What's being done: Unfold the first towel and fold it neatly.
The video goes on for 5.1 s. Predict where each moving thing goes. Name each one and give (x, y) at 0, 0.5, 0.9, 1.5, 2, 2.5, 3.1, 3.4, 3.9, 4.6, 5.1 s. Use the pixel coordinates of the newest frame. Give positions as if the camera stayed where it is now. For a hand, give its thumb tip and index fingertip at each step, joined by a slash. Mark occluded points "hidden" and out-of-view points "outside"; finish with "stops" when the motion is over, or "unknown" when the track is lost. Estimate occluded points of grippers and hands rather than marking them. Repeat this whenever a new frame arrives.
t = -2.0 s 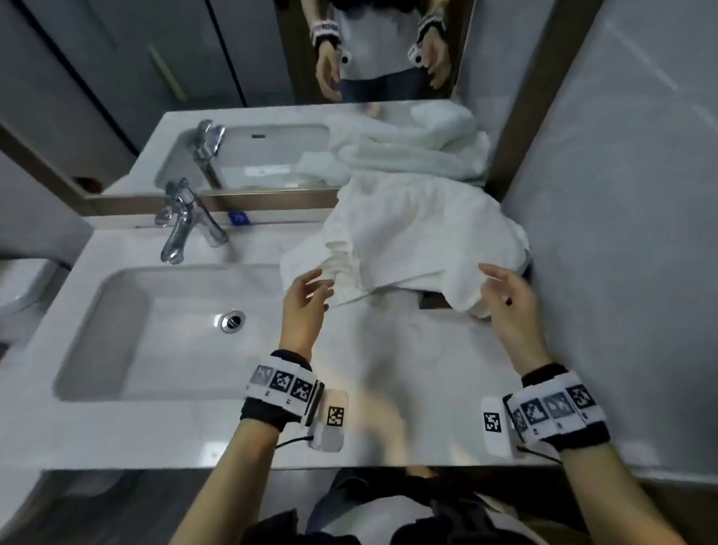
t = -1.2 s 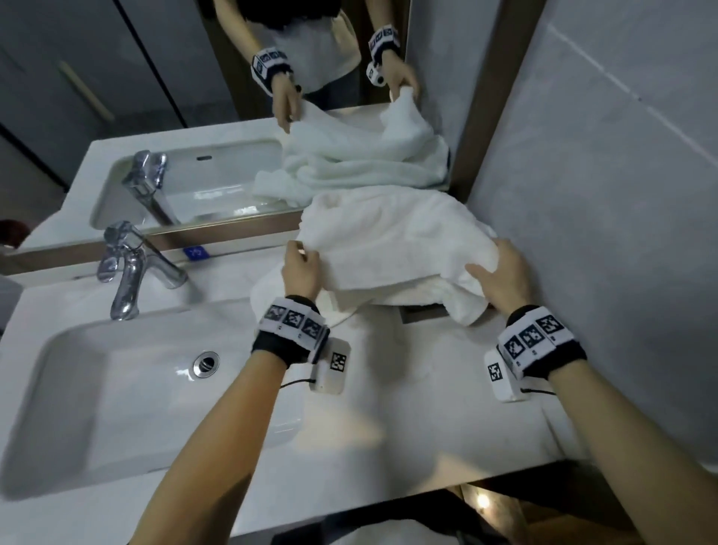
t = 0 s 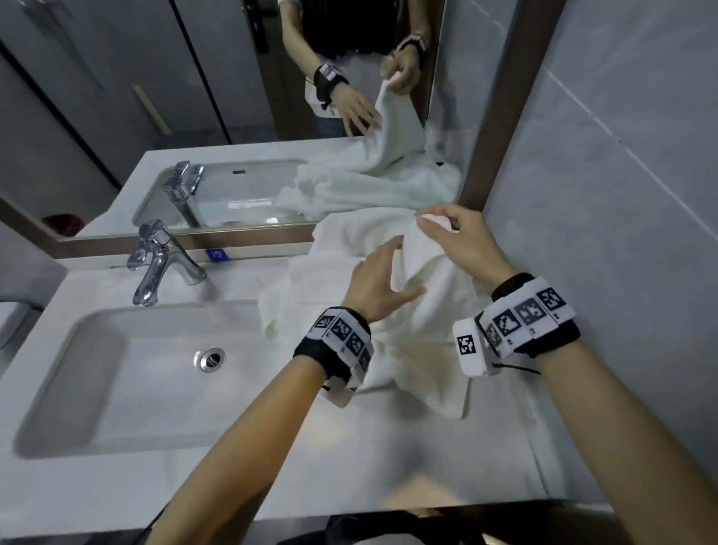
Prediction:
white hand towel with logo: (415, 309) (401, 337) (355, 345) (369, 342) (373, 348) (360, 333) (354, 339) (360, 349) (369, 352) (407, 308) (415, 343)
left hand: (423, 286)/(402, 242) (329, 274)/(332, 282) (238, 288)/(253, 291) (326, 296)/(327, 301) (357, 302)/(360, 296) (313, 256)/(306, 257) (348, 285)/(351, 296) (359, 308)/(369, 319) (388, 331)/(387, 325) (350, 295)/(341, 299) (337, 343)/(330, 334)
right hand: (419, 219)/(416, 215) (411, 319)/(416, 275) (438, 376)/(446, 363) (417, 283)/(424, 312) (404, 347)/(411, 340) (449, 344)/(450, 350) (385, 295)/(380, 294) (370, 305)/(375, 302) (368, 304)/(385, 296) (449, 204)/(462, 193) (470, 238)/(471, 238)

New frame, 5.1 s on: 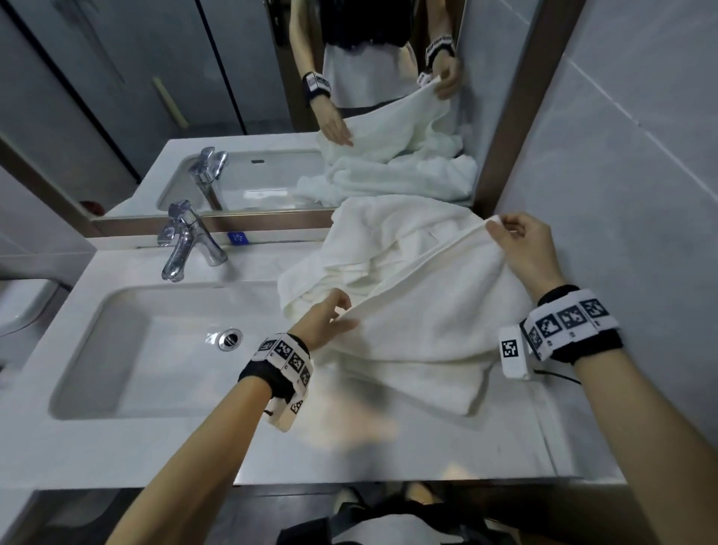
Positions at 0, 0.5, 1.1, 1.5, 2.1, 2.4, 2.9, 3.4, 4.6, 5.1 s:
white hand towel with logo: (432, 320) (443, 328) (427, 304) (436, 316) (443, 328) (444, 330) (426, 335) (411, 342) (409, 339) (416, 361)
left hand: (355, 320)/(349, 312) (366, 328)/(358, 337) (329, 298)/(330, 295) (346, 353)/(334, 326) (333, 344)/(349, 330) (338, 349)/(378, 336) (315, 316)/(317, 317) (303, 362)/(289, 365) (293, 331)/(295, 314) (315, 350)/(325, 357)
right hand: (489, 221)/(489, 221) (509, 234)/(509, 233) (516, 208)/(516, 210) (496, 240)/(506, 242) (506, 266)/(511, 279) (510, 275)/(512, 290) (524, 281)/(518, 292) (505, 272)/(501, 280) (510, 276)/(509, 279) (496, 285)/(493, 299)

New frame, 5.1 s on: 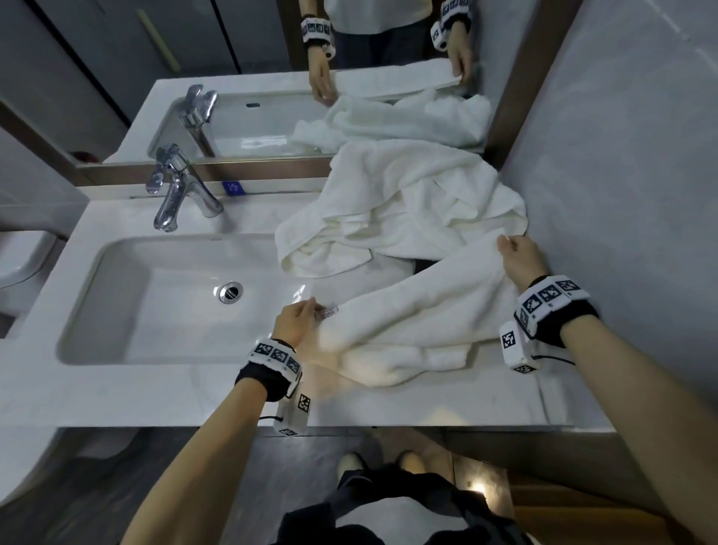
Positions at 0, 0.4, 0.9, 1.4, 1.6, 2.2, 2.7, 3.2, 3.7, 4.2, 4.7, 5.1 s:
white hand towel with logo: (415, 315) (401, 293) (403, 276) (405, 279) (402, 258) (397, 230) (400, 260) (398, 261) (398, 299) (400, 295) (402, 297) (409, 299)
left hand: (313, 302)/(324, 310) (289, 272)/(288, 262) (308, 254)/(307, 250) (302, 250)/(306, 253) (280, 216)/(283, 216) (266, 194)/(259, 186) (310, 254)/(308, 265) (301, 274)/(298, 273) (309, 321)/(301, 328) (297, 330)/(290, 340) (361, 362)/(365, 336) (375, 380)/(379, 345)
right hand: (503, 237)/(499, 252) (515, 207)/(513, 226) (498, 216)/(500, 229) (509, 237)/(508, 247) (527, 203)/(524, 211) (541, 172)/(539, 173) (494, 237)/(493, 242) (500, 250)/(497, 250) (502, 305)/(503, 321) (504, 326)/(505, 327) (487, 377)/(508, 369) (540, 376)/(531, 362)

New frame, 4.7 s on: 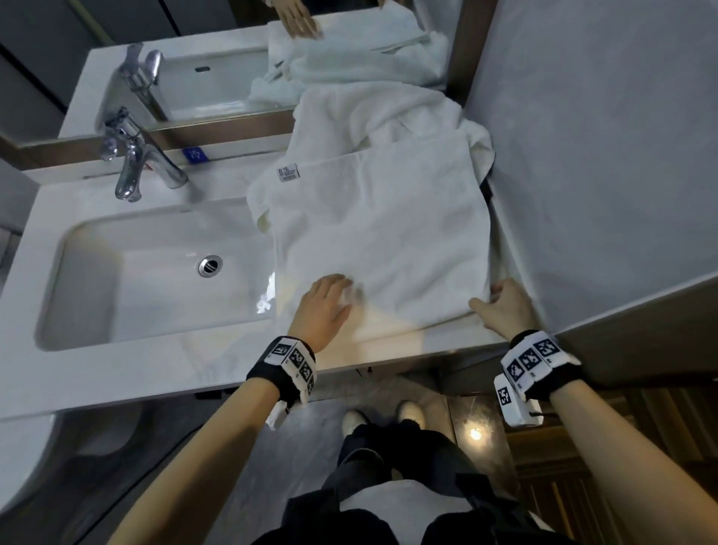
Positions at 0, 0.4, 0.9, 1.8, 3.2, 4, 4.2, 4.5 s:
white hand towel with logo: (381, 238) (388, 239) (385, 243) (384, 242) (371, 196) (367, 239) (375, 261) (368, 220)
left hand: (349, 305)/(349, 280) (364, 321)/(364, 288) (311, 316)/(280, 283) (279, 344)/(284, 321) (273, 178)/(263, 171) (251, 235)/(241, 234) (254, 246)/(245, 244) (245, 242)/(229, 235)
right hand: (469, 302)/(488, 293) (517, 292)/(508, 282) (497, 302)/(509, 292) (500, 295)/(485, 278) (452, 131)/(461, 134) (448, 167)/(454, 168) (460, 176)/(462, 177) (476, 197)/(486, 180)

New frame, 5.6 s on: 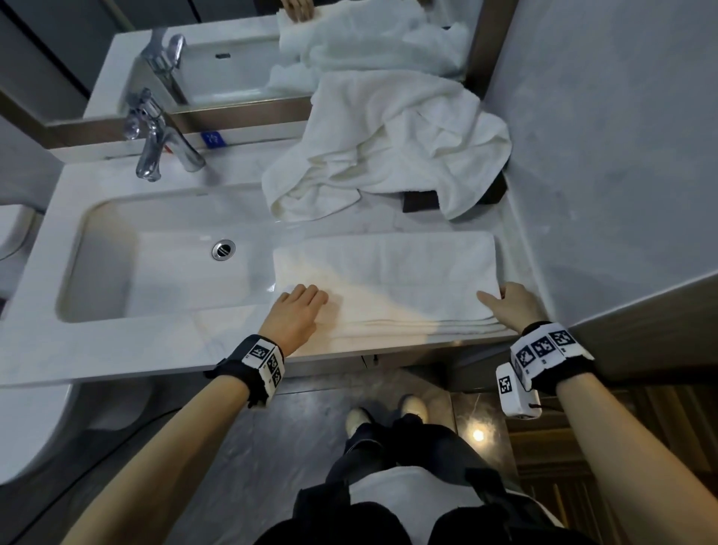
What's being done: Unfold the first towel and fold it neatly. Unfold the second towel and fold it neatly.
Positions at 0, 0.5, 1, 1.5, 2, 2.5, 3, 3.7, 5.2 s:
white hand towel with logo: (387, 281) (386, 292) (386, 292) (391, 288) (404, 265) (355, 269) (330, 263) (325, 275) (452, 242)
left hand: (302, 324)/(319, 306) (300, 361)/(311, 338) (313, 349)/(314, 335) (390, 310)/(382, 254) (399, 305)/(394, 240) (294, 273)/(267, 265) (287, 287)/(281, 284) (315, 273)/(302, 246) (430, 238)/(423, 210)
right hand: (478, 292)/(489, 302) (485, 298)/(495, 295) (481, 306)/(495, 294) (478, 284)/(489, 294) (479, 251)/(481, 230) (394, 227)/(397, 185) (280, 282)/(293, 236) (337, 271)/(343, 234) (478, 232)/(478, 204)

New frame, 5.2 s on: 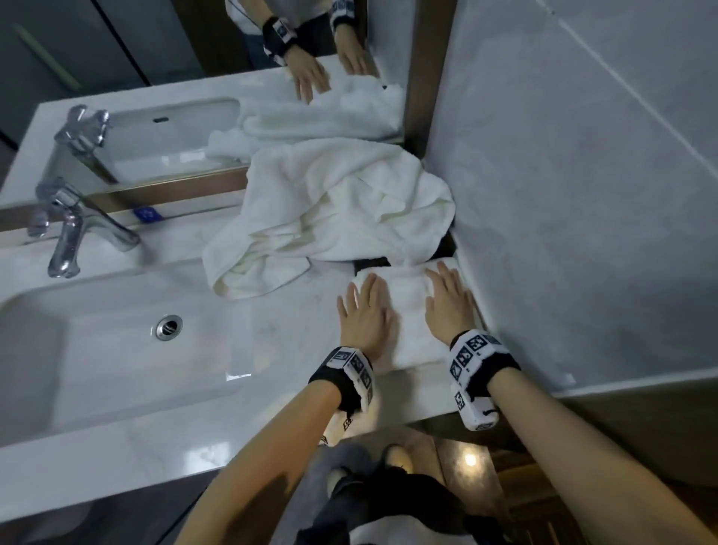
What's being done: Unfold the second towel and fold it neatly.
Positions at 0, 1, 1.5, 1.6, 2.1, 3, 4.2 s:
white towel: (337, 208) (337, 194) (335, 181) (333, 181) (323, 185) (318, 215) (340, 215)
left hand: (385, 309)/(375, 278) (261, 195)/(265, 202) (265, 139)/(270, 139) (265, 130)/(264, 129) (245, 104)/(258, 95) (271, 190)/(229, 174) (334, 223)/(327, 215)
right hand: (432, 297)/(429, 267) (393, 175)/(395, 182) (379, 114)/(373, 114) (373, 96)/(367, 97) (368, 106)/(361, 110) (354, 219)/(356, 213) (395, 200)/(404, 195)

